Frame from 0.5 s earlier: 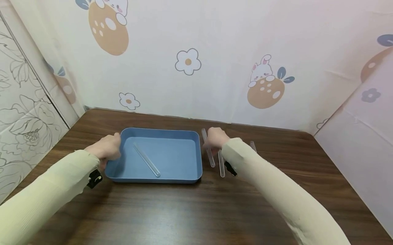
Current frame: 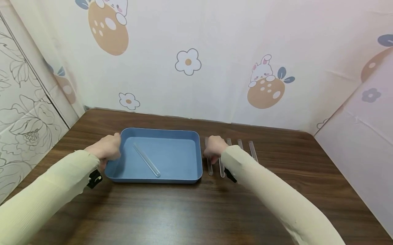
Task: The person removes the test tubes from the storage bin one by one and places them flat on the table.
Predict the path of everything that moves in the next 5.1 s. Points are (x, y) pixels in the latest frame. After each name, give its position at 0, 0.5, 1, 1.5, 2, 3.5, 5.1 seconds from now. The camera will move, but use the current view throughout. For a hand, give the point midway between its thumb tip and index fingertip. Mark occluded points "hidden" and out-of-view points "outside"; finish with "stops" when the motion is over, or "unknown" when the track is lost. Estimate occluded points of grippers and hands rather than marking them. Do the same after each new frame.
clear test tube: (147, 160) (147, 160) (147, 160) (147, 160) (147, 161) (180, 141) (234, 143)
right hand: (214, 155) (214, 148) (183, 140) (159, 150) (153, 162) (187, 146) (242, 149)

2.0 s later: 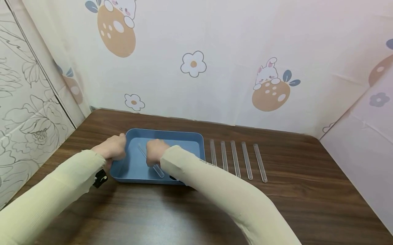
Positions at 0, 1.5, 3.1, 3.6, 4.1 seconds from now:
clear test tube: (151, 161) (184, 142) (238, 145) (253, 151) (269, 159)
right hand: (158, 163) (192, 148) (247, 151) (262, 157) (277, 165)

